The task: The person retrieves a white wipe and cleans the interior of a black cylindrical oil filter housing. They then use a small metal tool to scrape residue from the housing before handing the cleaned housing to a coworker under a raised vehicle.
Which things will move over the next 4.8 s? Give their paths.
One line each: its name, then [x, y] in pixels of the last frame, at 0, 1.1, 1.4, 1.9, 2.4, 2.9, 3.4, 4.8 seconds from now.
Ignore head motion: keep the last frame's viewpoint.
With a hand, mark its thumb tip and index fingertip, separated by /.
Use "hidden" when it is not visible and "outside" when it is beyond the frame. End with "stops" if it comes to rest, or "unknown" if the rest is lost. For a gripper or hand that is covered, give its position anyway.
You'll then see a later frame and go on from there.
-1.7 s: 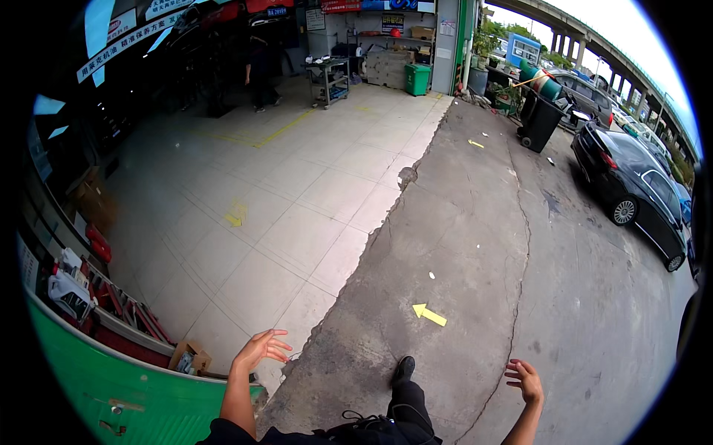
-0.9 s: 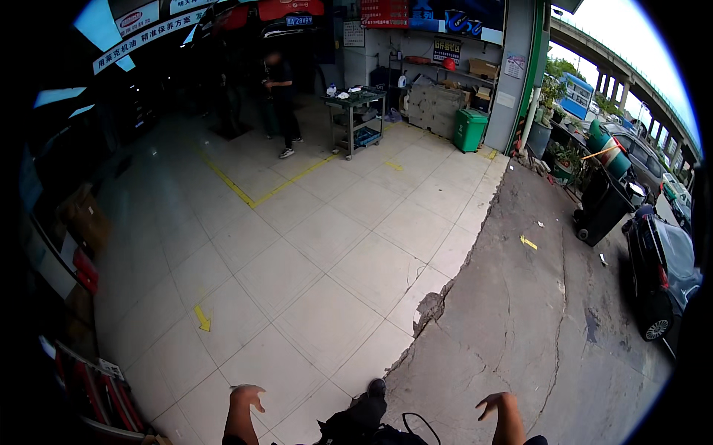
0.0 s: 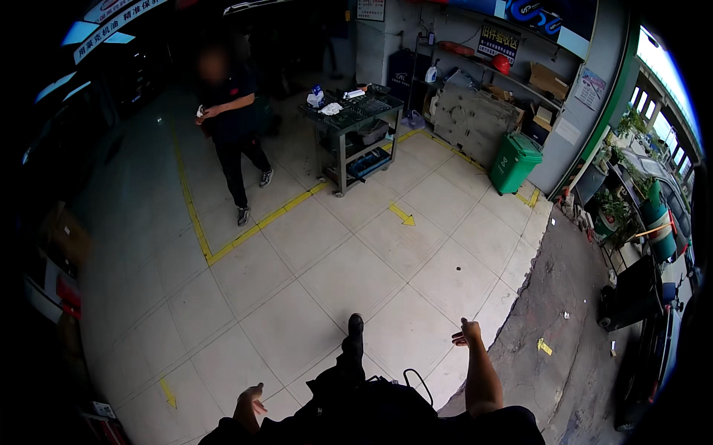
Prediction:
white paper towel roll: [354, 95] [354, 95] [351, 102] [371, 80] [395, 72] [393, 77] [394, 85] [411, 114]
left hand: [270, 379]/[272, 380] [359, 112]/[355, 112] [351, 112]/[348, 108] [364, 86]/[361, 88] [389, 82]/[386, 86] [393, 84]/[384, 90] [393, 93]/[383, 96] [411, 122]/[397, 128]
right hand: [456, 322]/[454, 325] [455, 138]/[453, 141] [454, 153]/[455, 158] [443, 127]/[444, 132] [396, 75]/[393, 82] [398, 64]/[397, 68] [401, 56]/[398, 60] [374, 54]/[369, 58]

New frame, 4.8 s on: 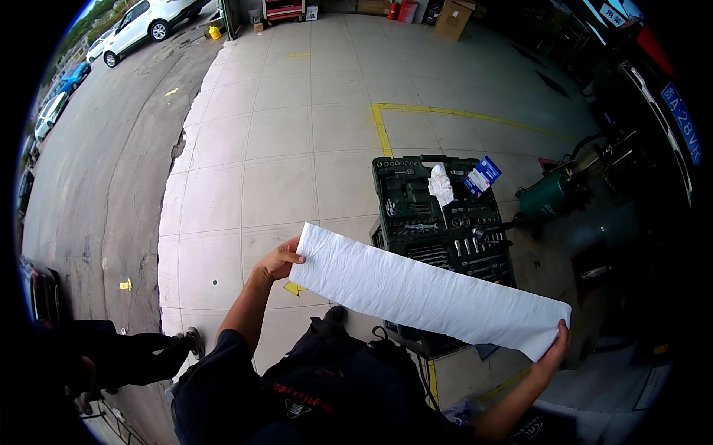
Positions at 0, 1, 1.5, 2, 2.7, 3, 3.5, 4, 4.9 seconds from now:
white paper towel roll: [303, 254] [445, 338] [451, 316] [441, 289] [434, 310] stops
white paper wipe: [429, 296] [426, 352] [463, 345] [508, 360] [348, 369] [280, 436] outside outside hidden
left hand: [305, 260]/[319, 242] [441, 351]/[447, 329] [455, 315]/[455, 300] [439, 284]/[438, 268] [352, 387]/[338, 371] outside/[281, 444] outside unknown
right hand: [564, 324]/[558, 316] [419, 313]/[396, 319] [470, 343]/[461, 341] [532, 347]/[526, 340] [348, 360]/[333, 344] [264, 426]/[253, 420] outside outside unknown

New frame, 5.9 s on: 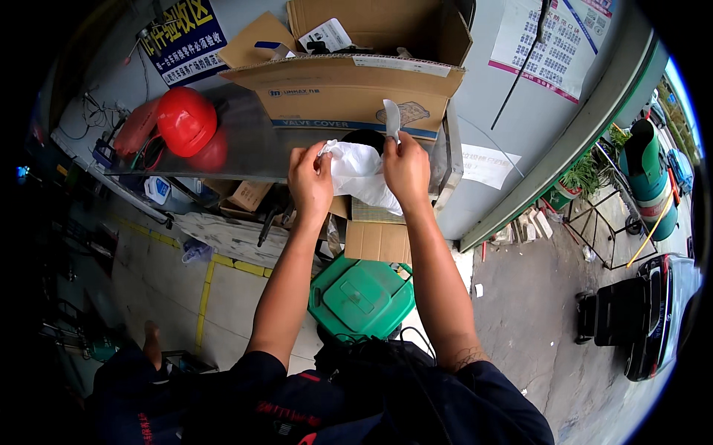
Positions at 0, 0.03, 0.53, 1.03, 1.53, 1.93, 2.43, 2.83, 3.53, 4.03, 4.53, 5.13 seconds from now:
white paper wipe: [360, 171] [359, 171] [364, 155] [317, 173] [224, 269] [223, 289] [252, 345] [263, 408] outside outside outside outside
black cylindrical oil filter housing: [363, 138] [363, 138] [320, 168] [273, 203] [229, 240] [204, 271] hidden hidden hidden hidden hidden outside
left hand: [328, 158]/[323, 146] [327, 154]/[323, 141] [360, 151]/[332, 134] [309, 181]/[302, 158] [212, 258]/[224, 232] [201, 287]/[211, 264] [236, 353]/[227, 342] [259, 440]/[243, 396] outside outside outside outside
right hand: [391, 141]/[395, 136] [389, 137]/[392, 134] [382, 153]/[383, 139] [342, 200]/[336, 176] [240, 269]/[250, 229] [226, 287]/[222, 253] [263, 352]/[235, 322] [272, 405]/[248, 384] outside outside outside outside

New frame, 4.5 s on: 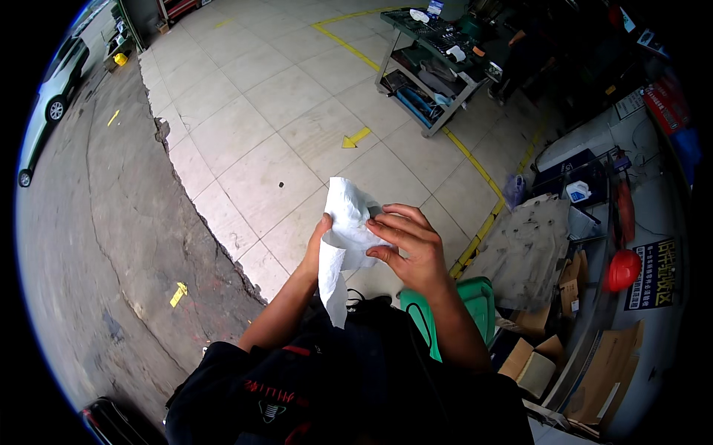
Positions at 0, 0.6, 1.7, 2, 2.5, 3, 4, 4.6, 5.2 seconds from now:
white paper wipe: [346, 234] [337, 226] [404, 237] [385, 273] [364, 264] [343, 247] [345, 252] [328, 244] [333, 246]
black cylindrical oil filter housing: hidden [377, 250] [408, 267] [402, 265] [386, 260] [375, 259] [376, 266] [359, 246] [370, 243]
left hand: [318, 210]/[353, 206] [351, 217]/[370, 215] [385, 257]/[401, 239] [373, 245]/[396, 231] [376, 247]/[384, 232] [354, 233]/[373, 235] [352, 231]/[361, 223] [328, 224]/[366, 227] [329, 224]/[362, 223]
right hand: [368, 252]/[368, 222] [394, 261]/[406, 228] [411, 287]/[425, 245] [396, 292]/[423, 244] [392, 271]/[402, 241] [375, 284]/[388, 239] [374, 275]/[395, 236] [371, 257]/[401, 224] [364, 259]/[396, 224]

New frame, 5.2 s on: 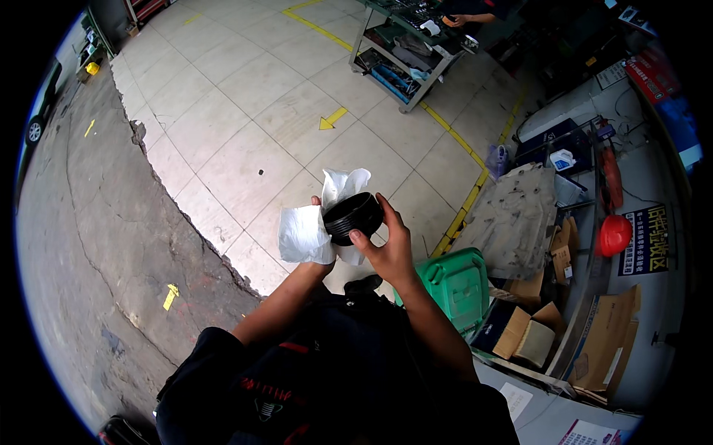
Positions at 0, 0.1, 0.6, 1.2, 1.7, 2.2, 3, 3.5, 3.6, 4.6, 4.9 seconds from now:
white paper wipe: [315, 225] [314, 225] [328, 258] [338, 278] [303, 219] [321, 255] [320, 254] [311, 234] [307, 230] [333, 271] [324, 245]
black cylindrical oil filter housing: [353, 218] [355, 223] [360, 226] [357, 228] [340, 236] [345, 222] [350, 234] [347, 236] [342, 240] [360, 227] [371, 226]
left hand: [309, 203]/[344, 199] [318, 206]/[337, 200] [330, 236]/[343, 197] [351, 237]/[347, 190] [310, 195]/[343, 199] [324, 215]/[328, 194] [329, 218]/[337, 202] [328, 208]/[360, 224] [324, 203]/[356, 221] [346, 230]/[345, 189] [356, 222]/[350, 204]
right hand: [348, 235]/[378, 196] [361, 229]/[371, 199] [378, 207]/[364, 203] [368, 203]/[356, 206] [329, 257]/[335, 212] [343, 215]/[346, 192] [342, 233]/[370, 191] [337, 263]/[340, 219] [335, 270]/[334, 229] [361, 232]/[371, 193] [381, 228]/[385, 193]

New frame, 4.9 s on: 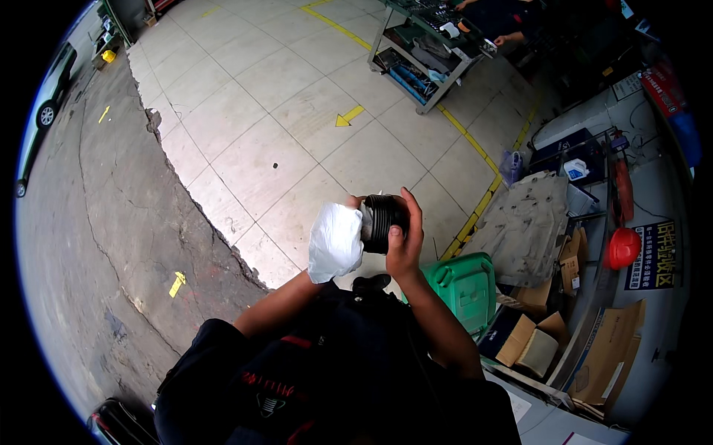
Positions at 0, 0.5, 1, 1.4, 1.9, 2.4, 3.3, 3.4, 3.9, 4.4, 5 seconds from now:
white paper wipe: [336, 240] [312, 237] [341, 224] [383, 240] [380, 254] [375, 270] [386, 260] [390, 262] [384, 263] [378, 249] [371, 246]
black cylindrical oil filter housing: [384, 224] [416, 227] [387, 236] [401, 226] [397, 227] [389, 234] [397, 237] [400, 238] [402, 241] [401, 237] [383, 224]
left hand: [370, 219]/[364, 200] [350, 213]/[346, 220] [353, 167]/[377, 194] [378, 224]/[388, 205] [388, 260]/[391, 225] [380, 270]/[377, 248] [390, 275]/[387, 245] [390, 276]/[391, 249] [393, 277]/[393, 256] [390, 272]/[396, 252] [374, 254]/[381, 238]
right hand: [394, 226]/[400, 191] [453, 222]/[431, 197] [412, 219]/[387, 205] [426, 218]/[402, 204] [422, 218]/[398, 204] [413, 224]/[393, 215] [422, 230]/[407, 211] [424, 234]/[412, 214] [407, 247]/[415, 219] [390, 255]/[410, 215] [396, 203]/[386, 199]

